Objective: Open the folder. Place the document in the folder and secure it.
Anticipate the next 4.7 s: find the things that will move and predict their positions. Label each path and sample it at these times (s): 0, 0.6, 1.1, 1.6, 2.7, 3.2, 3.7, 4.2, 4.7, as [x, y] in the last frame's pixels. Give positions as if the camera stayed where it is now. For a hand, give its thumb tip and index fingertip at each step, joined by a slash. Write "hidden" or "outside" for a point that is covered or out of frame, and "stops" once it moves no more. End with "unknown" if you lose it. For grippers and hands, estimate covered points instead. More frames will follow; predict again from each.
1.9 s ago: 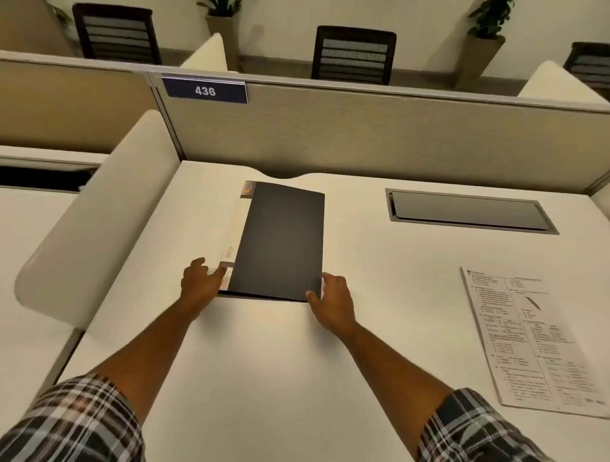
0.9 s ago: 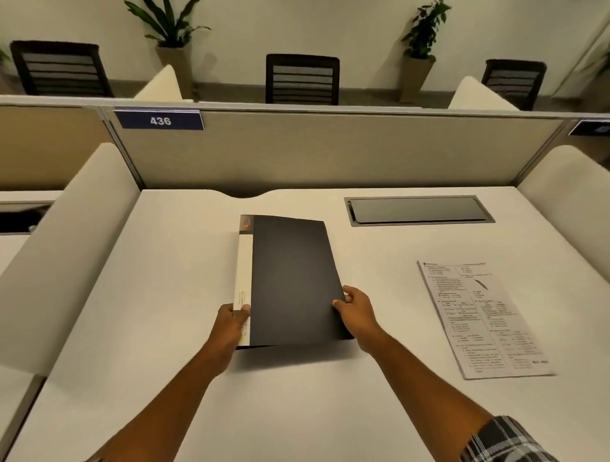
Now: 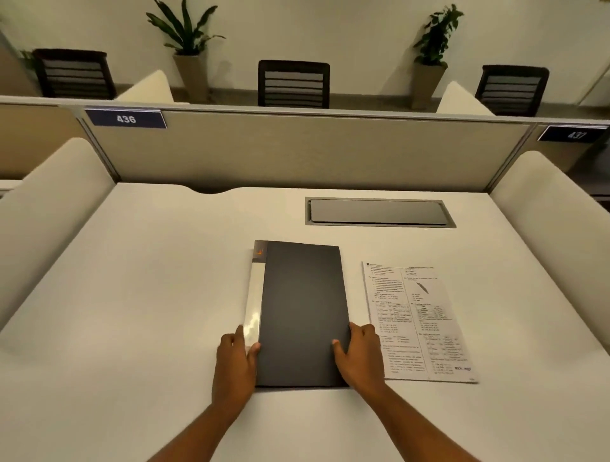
black clip folder: [299, 312] [302, 314] [300, 312] [268, 315] [253, 317] [252, 316] [252, 316] [249, 315] [247, 314]
left hand: [255, 343]/[241, 327] [294, 388]/[254, 343] [270, 375]/[247, 336] [217, 362]/[218, 361] [214, 346]/[202, 320] [261, 334]/[246, 293] [258, 335]/[243, 299] stops
right hand: [335, 337]/[351, 321] [340, 357]/[350, 332] [362, 311]/[352, 315] [302, 350]/[305, 337] [300, 340]/[304, 333] [252, 310]/[272, 300] [244, 322]/[268, 298] [247, 300]/[254, 312] [260, 257]/[254, 273]

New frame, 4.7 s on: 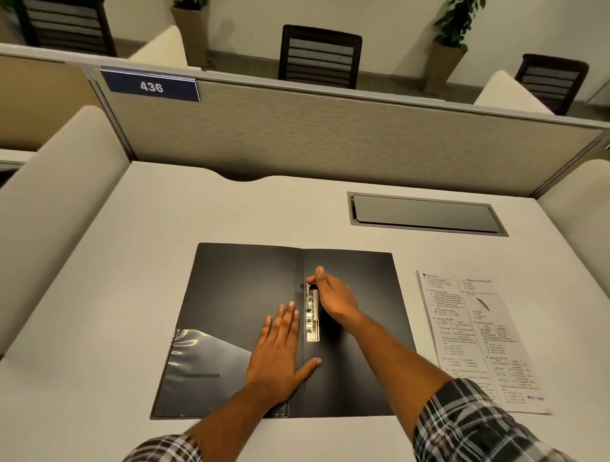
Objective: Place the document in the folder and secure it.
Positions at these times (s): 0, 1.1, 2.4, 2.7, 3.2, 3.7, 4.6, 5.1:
stack of printed papers: [478, 340] [478, 340] [476, 339] [485, 332] [509, 291] [495, 295] [443, 303] [377, 323]
left hand: [321, 356]/[295, 310] [421, 353]/[406, 309] [455, 366]/[439, 318] [460, 342]/[431, 304] [494, 297]/[476, 280] [469, 306]/[475, 290] [414, 304]/[411, 296] [294, 326]/[287, 320]
right hand: [319, 266]/[307, 281] [440, 305]/[439, 300] [506, 327]/[509, 308] [516, 326]/[513, 310] [535, 296]/[544, 278] [520, 304]/[523, 294] [481, 312]/[475, 303] [408, 337]/[405, 330]

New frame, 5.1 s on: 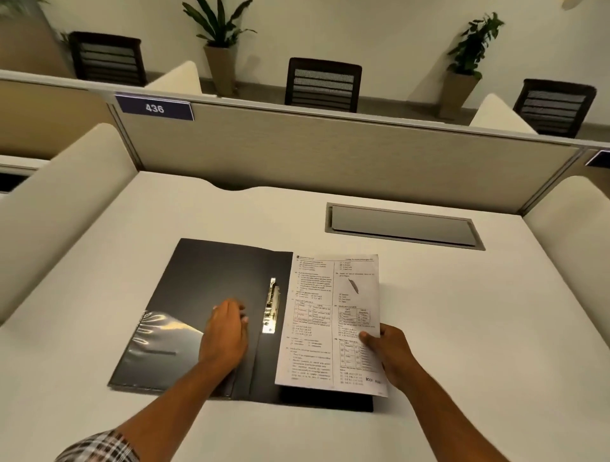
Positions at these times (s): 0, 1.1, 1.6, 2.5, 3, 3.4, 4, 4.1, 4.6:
stack of printed papers: [334, 322] [316, 319] stops
left hand: [247, 315]/[243, 310] [243, 323]/[241, 296] [244, 322]/[242, 296] [283, 277]/[282, 260] [301, 272]/[309, 255] [301, 267]/[309, 256] [302, 267]/[309, 260] [302, 267]/[309, 259] [276, 269]/[273, 259]
right hand: [359, 337]/[358, 330] [337, 326]/[339, 321] [332, 316]/[346, 316] [325, 356]/[332, 341] [319, 385]/[322, 358] [317, 387]/[316, 364] [316, 384]/[315, 362] [316, 383]/[315, 362] [349, 316]/[360, 308]

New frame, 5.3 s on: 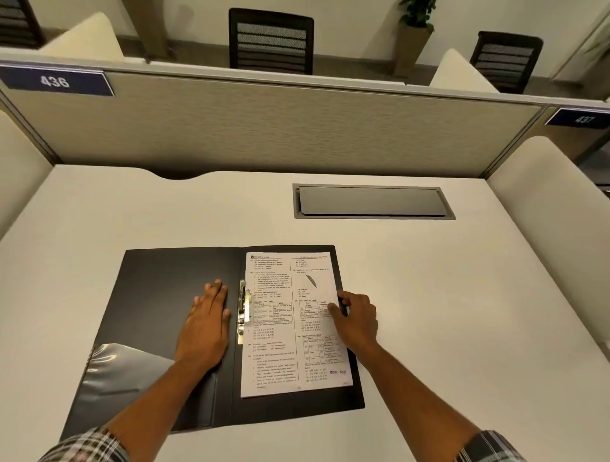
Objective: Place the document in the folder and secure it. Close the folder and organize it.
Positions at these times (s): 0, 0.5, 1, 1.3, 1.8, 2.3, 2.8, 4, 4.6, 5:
black clip folder: [230, 330] [230, 331] [228, 333] [228, 331] [228, 333] [228, 333] [229, 332] [230, 333] [228, 344] [251, 349]
left hand: [229, 310]/[219, 286] [213, 327]/[203, 300] [209, 341]/[199, 310] [210, 340]/[199, 310] [208, 341]/[200, 312] [209, 341]/[200, 313] [210, 342]/[200, 312] [118, 348]/[93, 343] [111, 302]/[79, 304] [194, 277]/[197, 282]
right hand: [328, 303]/[338, 294] [297, 297]/[301, 282] [234, 289]/[239, 272] [234, 283]/[241, 277] [229, 310]/[233, 311] [234, 336]/[249, 318] [234, 341]/[253, 321] [328, 343]/[346, 331] [332, 349]/[345, 333] [340, 356]/[346, 334]

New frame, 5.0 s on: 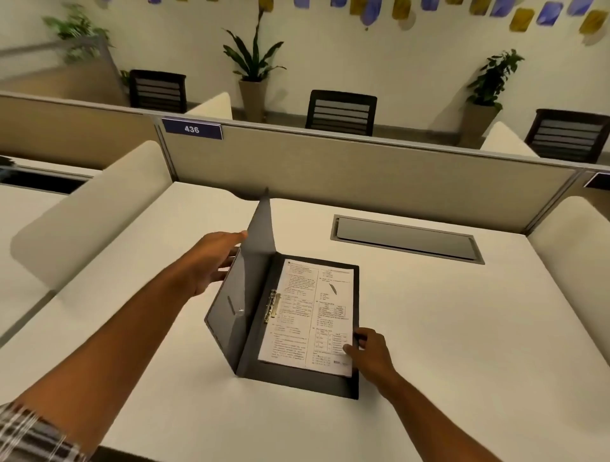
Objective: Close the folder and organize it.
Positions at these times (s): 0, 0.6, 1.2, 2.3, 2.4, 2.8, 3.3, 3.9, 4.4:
black clip folder: [272, 310] [317, 320] [312, 319] [293, 294] [287, 284] [278, 242] [284, 236] [289, 235] [285, 230]
left hand: [247, 232]/[247, 241] [341, 334]/[331, 322] [265, 330]/[257, 313] [247, 291]/[244, 283] [242, 282]/[241, 274] [236, 243]/[235, 238] [251, 237]/[249, 235] [254, 236]/[248, 232] [250, 251]/[243, 239]
right hand: [343, 347]/[353, 333] [369, 347]/[377, 335] [359, 342]/[371, 331] [321, 310]/[340, 310] [318, 299]/[333, 299] [302, 253]/[322, 255] [308, 244]/[320, 245] [311, 245]/[327, 247] [300, 252]/[319, 247]

